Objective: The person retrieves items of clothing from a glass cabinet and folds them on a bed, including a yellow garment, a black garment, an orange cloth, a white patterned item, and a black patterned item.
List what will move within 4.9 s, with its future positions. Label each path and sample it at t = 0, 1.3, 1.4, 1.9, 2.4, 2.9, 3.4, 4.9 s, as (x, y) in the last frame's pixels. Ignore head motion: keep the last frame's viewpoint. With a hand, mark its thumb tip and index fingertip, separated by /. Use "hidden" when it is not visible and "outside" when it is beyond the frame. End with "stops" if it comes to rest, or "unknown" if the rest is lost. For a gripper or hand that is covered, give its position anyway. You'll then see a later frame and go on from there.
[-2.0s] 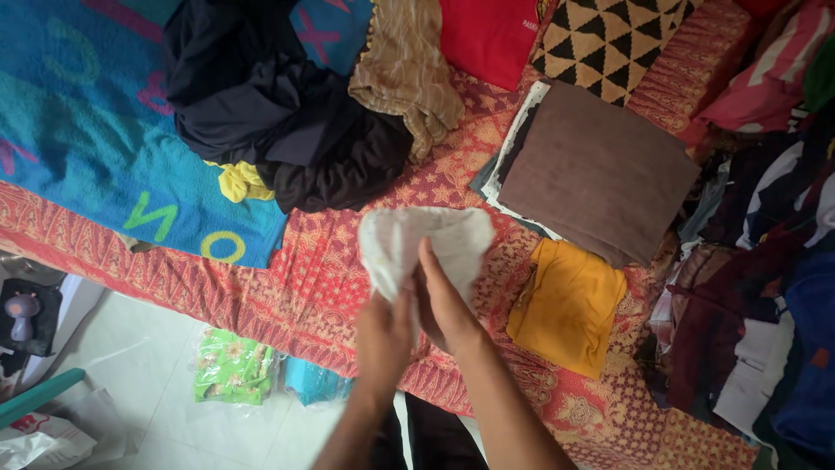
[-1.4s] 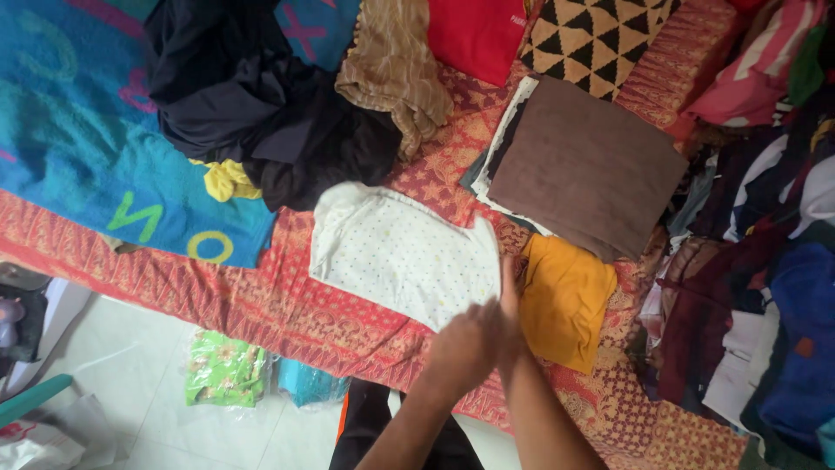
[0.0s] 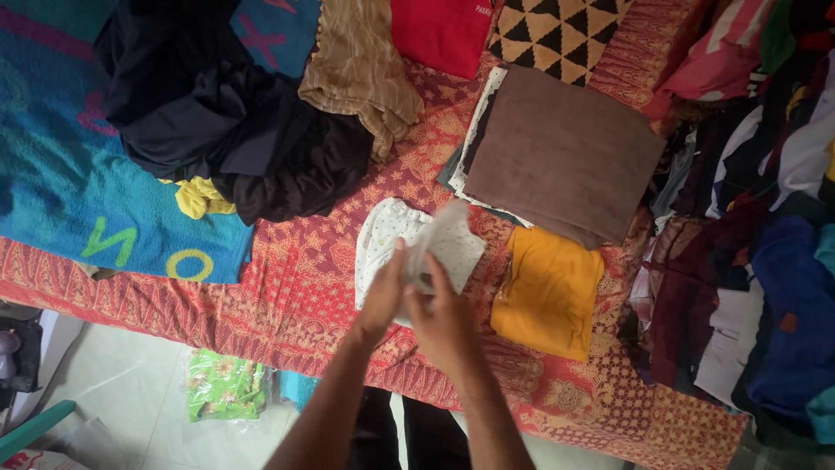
white dotted garment: (415, 255) (407, 266) (408, 263) (404, 268) (516, 299) (536, 294) (542, 284) (553, 293)
left hand: (396, 247)/(427, 252) (409, 263)/(401, 227) (409, 264)/(401, 231) (399, 252)/(382, 268) (515, 279)/(506, 260) (546, 286)/(516, 271) (562, 288)/(552, 248) (328, 128)/(312, 89)
right hand: (417, 293)/(425, 273) (418, 269)/(430, 236) (418, 270)/(430, 237) (431, 270)/(432, 269) (563, 295)/(561, 282) (591, 296)/(598, 288) (572, 284)/(595, 259) (417, 132)/(417, 113)

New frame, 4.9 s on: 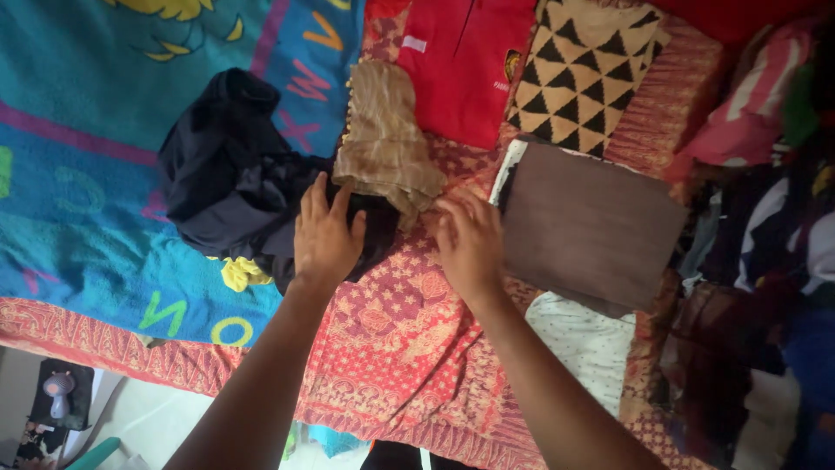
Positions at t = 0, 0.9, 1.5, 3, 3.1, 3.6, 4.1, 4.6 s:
tan patterned cloth with pom-pom trim: (385, 141) (383, 143) (408, 171) (418, 332) (417, 336) (412, 343) (414, 346) (419, 367)
left hand: (360, 214)/(346, 181) (330, 176)/(337, 173) (366, 173)/(363, 150) (383, 350)/(377, 366) (376, 353)/(380, 358) (350, 372)/(349, 371) (368, 335)/(345, 327) (386, 335)/(384, 337)
right hand: (443, 219)/(444, 203) (425, 200)/(423, 200) (435, 209)/(443, 201) (447, 354)/(448, 346) (449, 354)/(443, 344) (444, 383)/(463, 377) (449, 312)/(473, 297) (441, 351)/(439, 334)

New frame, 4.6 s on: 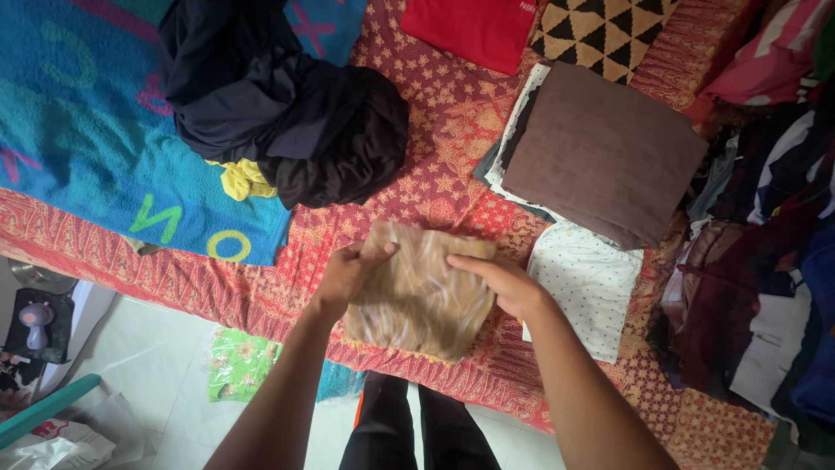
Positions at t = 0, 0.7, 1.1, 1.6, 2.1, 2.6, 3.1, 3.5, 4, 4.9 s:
white dotted garment: (584, 289) (584, 289) (584, 289) (584, 289) (584, 289) (584, 289) (580, 288) (581, 298) (553, 320) (448, 289)
tan patterned cloth with pom-pom trim: (420, 290) (450, 262) (440, 278) (436, 278) (433, 278) (436, 283) (433, 280) (433, 280) (433, 280) (467, 231)
left hand: (390, 250)/(386, 257) (403, 302)/(410, 294) (388, 323)/(383, 294) (497, 353)/(482, 316) (492, 364)/(493, 347) (501, 355)/(491, 329) (569, 297)/(521, 262) (588, 292)/(534, 278) (542, 330)/(531, 297) (431, 285)/(386, 269)
right hand: (449, 260)/(445, 251) (494, 330)/(497, 322) (467, 351)/(475, 335) (490, 261)/(507, 254) (489, 266)/(494, 249) (495, 288)/(493, 272) (605, 283)/(634, 290) (607, 297)/(590, 302) (572, 333)/(561, 307) (473, 298)/(521, 285)

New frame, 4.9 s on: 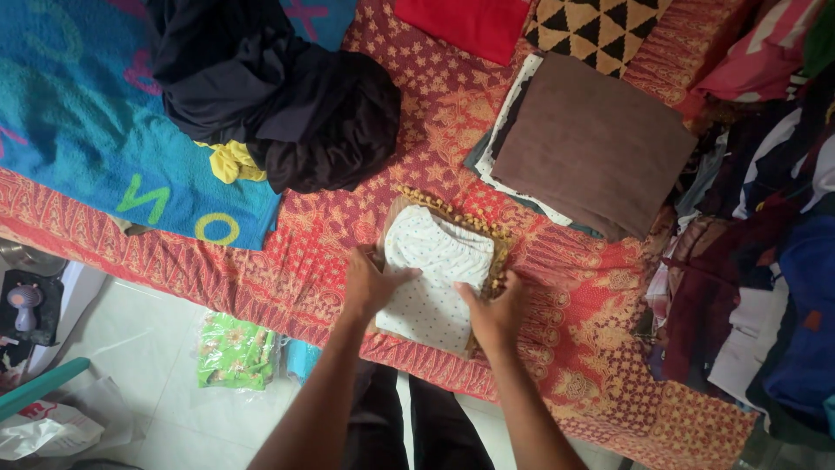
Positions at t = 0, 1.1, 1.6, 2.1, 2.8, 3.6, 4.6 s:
white dotted garment: (434, 278) (554, 292) (554, 291) (562, 304) (562, 304) (562, 304) hidden
tan patterned cloth with pom-pom trim: (457, 222) (598, 250) (602, 286) (586, 306) (586, 306) (586, 306) hidden
left hand: (417, 273)/(374, 256) (527, 304)/(506, 243) (522, 326)/(498, 267) (569, 366)/(550, 298) outside outside outside
right hand: (458, 287)/(508, 275) (581, 299)/(620, 287) (594, 309)/(611, 299) (662, 373)/(660, 347) outside outside outside

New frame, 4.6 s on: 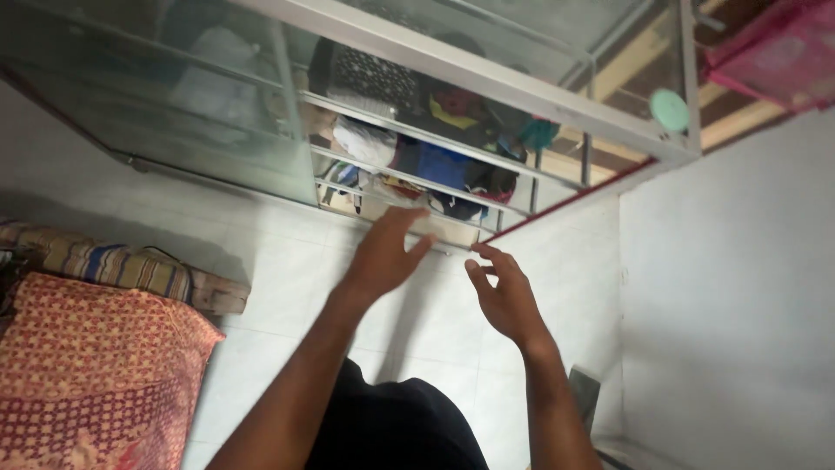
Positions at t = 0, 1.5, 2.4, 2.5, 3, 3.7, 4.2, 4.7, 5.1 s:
black leather bag: hidden (528, 103) (527, 173) (513, 190) (462, 242) (477, 164) (545, 50) (582, 19) (576, 47)
left hand: (433, 237)/(426, 210) (424, 225)/(408, 208) (451, 199)/(433, 177) (457, 202)/(433, 184) (447, 213)/(430, 218) (503, 118)/(481, 106) outside outside outside
right hand: (469, 264)/(474, 245) (486, 151)/(486, 141) (511, 179)/(504, 180) (505, 195)/(500, 195) (491, 255)/(492, 249) (545, 152)/(534, 145) (644, 10)/(629, 10) outside (637, 3)/outside

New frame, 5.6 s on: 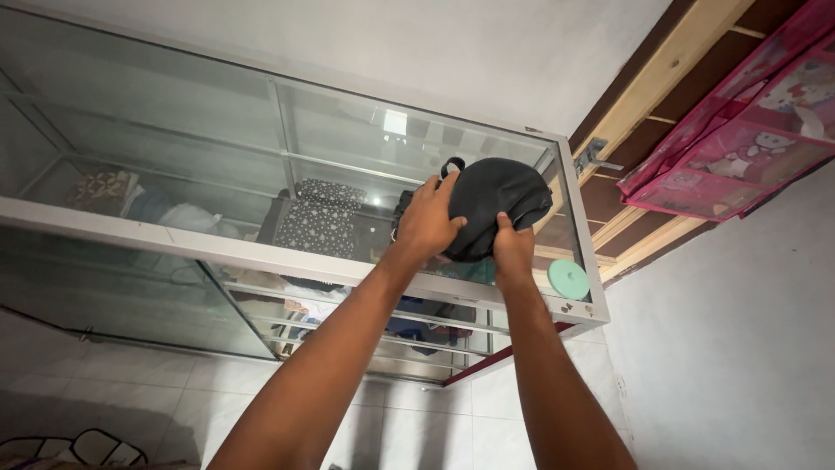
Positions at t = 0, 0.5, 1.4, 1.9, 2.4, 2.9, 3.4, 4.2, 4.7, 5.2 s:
black leather bag: (493, 206) (485, 199) (499, 174) (499, 174) hidden hidden hidden hidden hidden hidden
stack of folded clothes with black star-patterned top: (320, 222) (320, 222) (320, 222) (320, 222) (320, 222) (320, 222) (327, 230) (321, 268) (318, 281) (313, 281)
left hand: (465, 223)/(453, 170) (432, 228)/(415, 185) (285, 324)/(274, 319) (267, 364)/(258, 359) (305, 353)/(294, 348) (306, 292)/(284, 287) (306, 276)/(296, 275) (315, 324)/(305, 324) (312, 341)/(302, 341) (292, 314)/(282, 321)
right hand: (502, 211)/(501, 207) (487, 220)/(473, 240) (355, 348)/(353, 347) (328, 351)/(331, 344) (349, 300)/(352, 296) (359, 270)/(353, 272) (345, 268)/(342, 268) (354, 309)/(351, 308) (358, 323)/(356, 323) (369, 306)/(370, 296)

